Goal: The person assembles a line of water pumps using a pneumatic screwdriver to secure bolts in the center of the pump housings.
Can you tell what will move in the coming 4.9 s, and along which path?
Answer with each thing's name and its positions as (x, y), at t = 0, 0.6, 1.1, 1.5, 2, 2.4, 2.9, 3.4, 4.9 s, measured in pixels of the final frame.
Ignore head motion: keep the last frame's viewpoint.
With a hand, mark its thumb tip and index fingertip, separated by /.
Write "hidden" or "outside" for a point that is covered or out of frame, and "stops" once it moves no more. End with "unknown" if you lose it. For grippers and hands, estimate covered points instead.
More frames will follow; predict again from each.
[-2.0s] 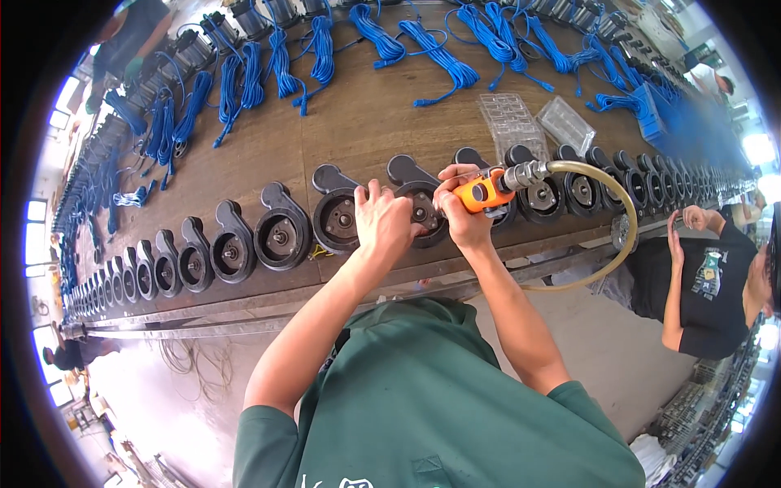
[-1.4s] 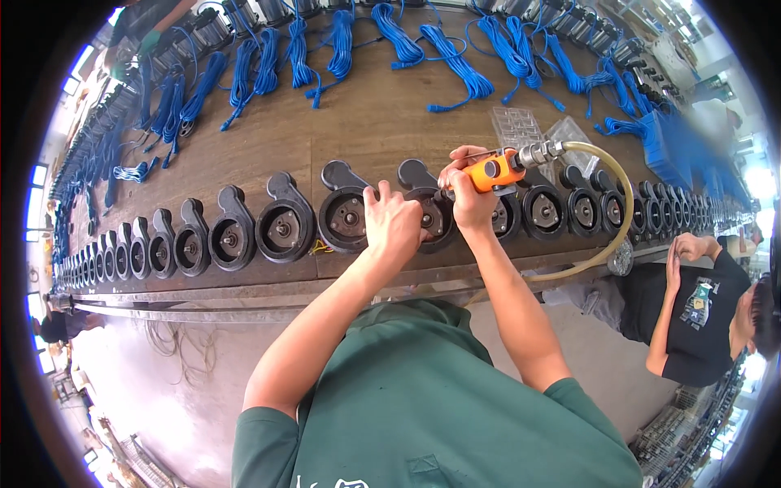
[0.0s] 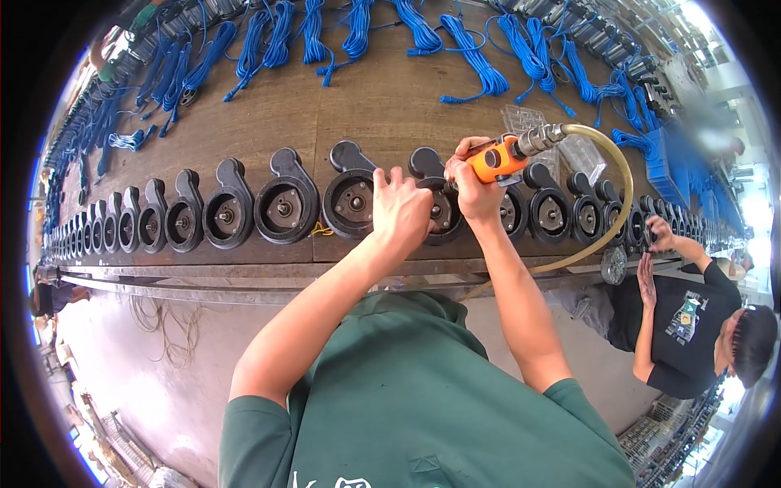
orange pneumatic screwdriver: (494, 160) (483, 155) (485, 154) (512, 188) (515, 200) (503, 209) (511, 202) (490, 213) (505, 170)
right hand: (454, 159)/(461, 151) (444, 158)/(448, 148) (447, 158)/(454, 145) (468, 184)/(478, 169) (476, 195)/(482, 180) (465, 202)/(470, 189) (470, 198)/(472, 182) (451, 210)/(455, 196) (469, 164)/(473, 148)

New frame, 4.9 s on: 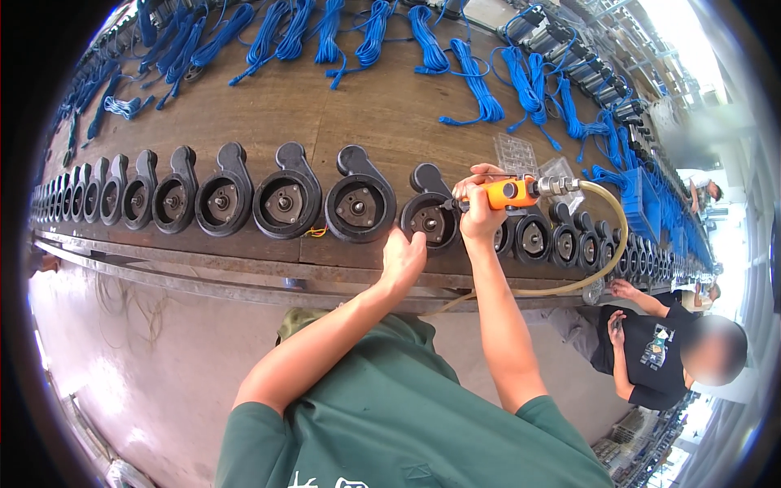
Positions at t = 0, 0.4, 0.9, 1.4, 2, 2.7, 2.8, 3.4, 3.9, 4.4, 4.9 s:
orange pneumatic screwdriver: (504, 194) (491, 190) (488, 209) (474, 205) (457, 205) (510, 235) (510, 237) (492, 235) (601, 288) (594, 267) (583, 245)
left hand: (418, 233)/(406, 228) (419, 235)/(404, 223) (420, 233)/(403, 222) (422, 233)/(406, 223) (425, 228)/(405, 224) (420, 232)/(405, 226) (420, 232)/(404, 226) (417, 232)/(400, 225) (452, 278)/(448, 282) (470, 245)/(470, 226) (478, 247)/(484, 218)
right hand: (472, 184)/(477, 170) (457, 185)/(463, 176) (451, 201)/(452, 186) (435, 202)/(439, 186) (419, 204)/(425, 193) (477, 224)/(481, 209) (476, 223)/(480, 209) (455, 229)/(461, 216) (572, 263)/(586, 246) (573, 254)/(579, 240) (560, 234)/(563, 222)

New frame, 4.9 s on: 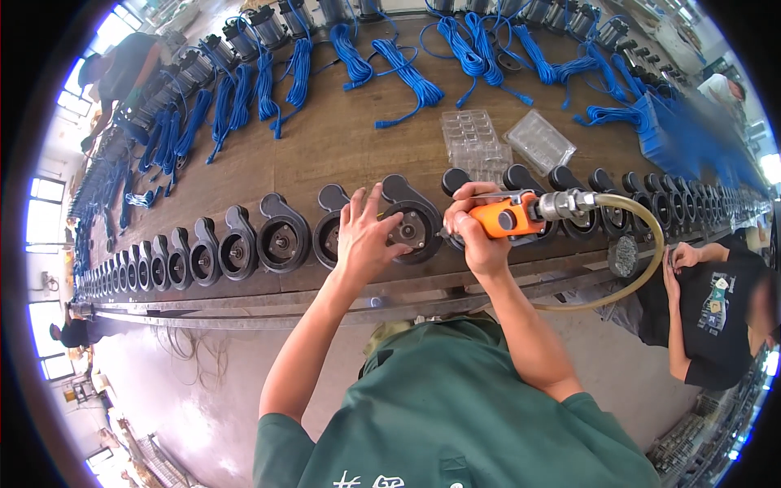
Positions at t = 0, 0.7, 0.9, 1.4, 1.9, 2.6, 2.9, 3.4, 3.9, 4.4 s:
orange pneumatic screwdriver: (504, 216) (465, 187) (457, 173) (443, 174) (431, 172) (468, 201) (462, 207) (455, 218) (454, 217) (457, 178)
left hand: (405, 248)/(401, 215) (408, 248)/(394, 231) (409, 248)/(395, 232) (406, 246)/(394, 229) (404, 239)/(397, 226) (401, 237)/(397, 227) (402, 238)/(397, 227) (405, 239)/(398, 227) (403, 232)/(397, 226) (412, 248)/(402, 248)
right hand: (458, 213)/(460, 196) (424, 190)/(425, 176) (417, 181)/(420, 166) (406, 186)/(412, 171) (400, 185)/(402, 175) (432, 209)/(428, 195) (427, 214)/(424, 200) (420, 227)/(419, 213) (420, 226)/(417, 212) (423, 185)/(418, 169)

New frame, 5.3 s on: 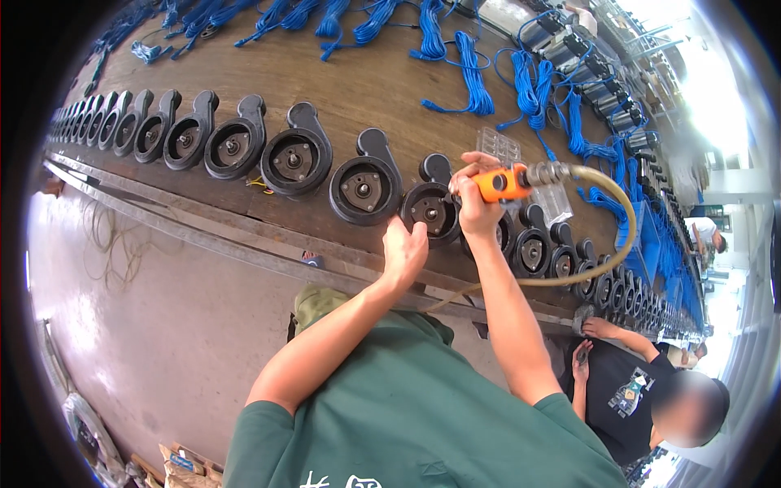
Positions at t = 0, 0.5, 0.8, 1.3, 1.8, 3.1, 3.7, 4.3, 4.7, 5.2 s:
orange pneumatic screwdriver: (498, 184) (484, 188) (475, 191) (461, 188) (507, 221) (575, 277) (571, 270) (550, 236) (551, 227) (552, 211)
left hand: (419, 223)/(409, 216) (419, 225)/(406, 211) (421, 224)/(406, 211) (422, 222)/(404, 210) (419, 223)/(408, 215) (474, 252)/(471, 236) (474, 244)/(488, 220) (477, 248)/(477, 220) (475, 248)/(470, 225) (475, 246)/(470, 226)
right hand: (463, 176)/(466, 158) (444, 182)/(447, 165) (433, 188)/(437, 172) (421, 190)/(427, 178) (469, 211)/(473, 191) (552, 254)/(561, 241) (551, 249)/(559, 240) (524, 225)/(531, 213) (521, 217)/(528, 206) (524, 202)/(531, 191)

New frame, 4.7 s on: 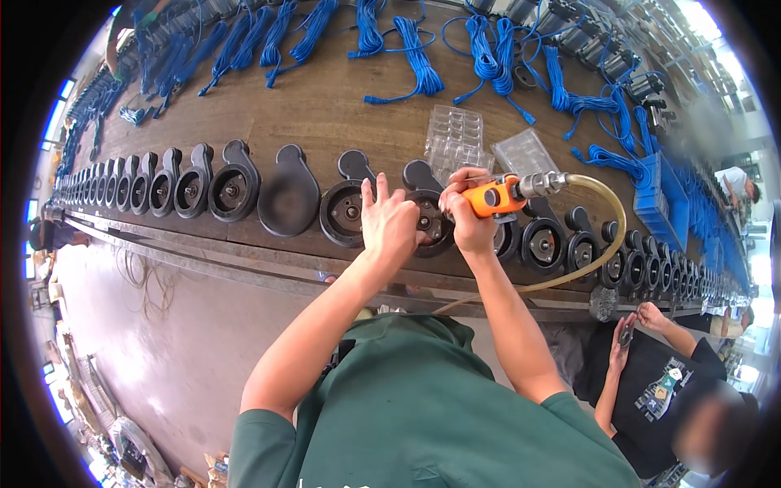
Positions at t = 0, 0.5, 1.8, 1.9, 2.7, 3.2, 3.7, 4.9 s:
orange pneumatic screwdriver: (492, 198) (489, 178) (470, 169) (483, 183) (490, 220) (487, 215) (465, 197) (444, 193)
left hand: (422, 238)/(414, 213) (423, 236)/(413, 215) (418, 232)/(412, 212) (419, 231)/(414, 211) (421, 235)/(415, 211) (418, 252)/(408, 253) (419, 235)/(408, 235) (419, 232)/(408, 229)
right hand: (449, 194)/(455, 179) (449, 175)/(454, 160) (436, 173)/(441, 160) (444, 181)/(452, 168) (450, 216)/(454, 203) (448, 214)/(449, 198) (426, 195)/(426, 176) (402, 202)/(407, 190)

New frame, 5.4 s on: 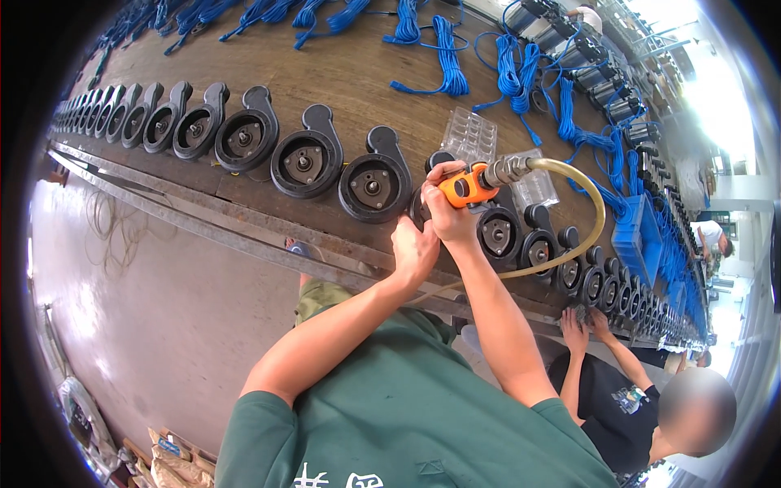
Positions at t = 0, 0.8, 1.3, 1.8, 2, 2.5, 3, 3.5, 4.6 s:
orange pneumatic screwdriver: (465, 187) (520, 221) (501, 225) (508, 217) (523, 196) (514, 183) (527, 185) (525, 192) (543, 199)
left hand: (436, 215)/(416, 219) (428, 221)/(413, 225) (427, 223)/(414, 225) (430, 223)/(413, 225) (445, 226)/(425, 230) (448, 225)/(426, 231) (447, 226)/(427, 227) (448, 229)/(430, 230) (459, 258)/(449, 262)
right hand: (427, 187)/(436, 174) (485, 210)/(490, 195) (464, 216)/(471, 205) (473, 209)/(479, 195) (489, 184)/(495, 168) (482, 173)/(487, 159) (491, 174)/(496, 160) (491, 179)/(496, 163) (504, 182)/(511, 166)

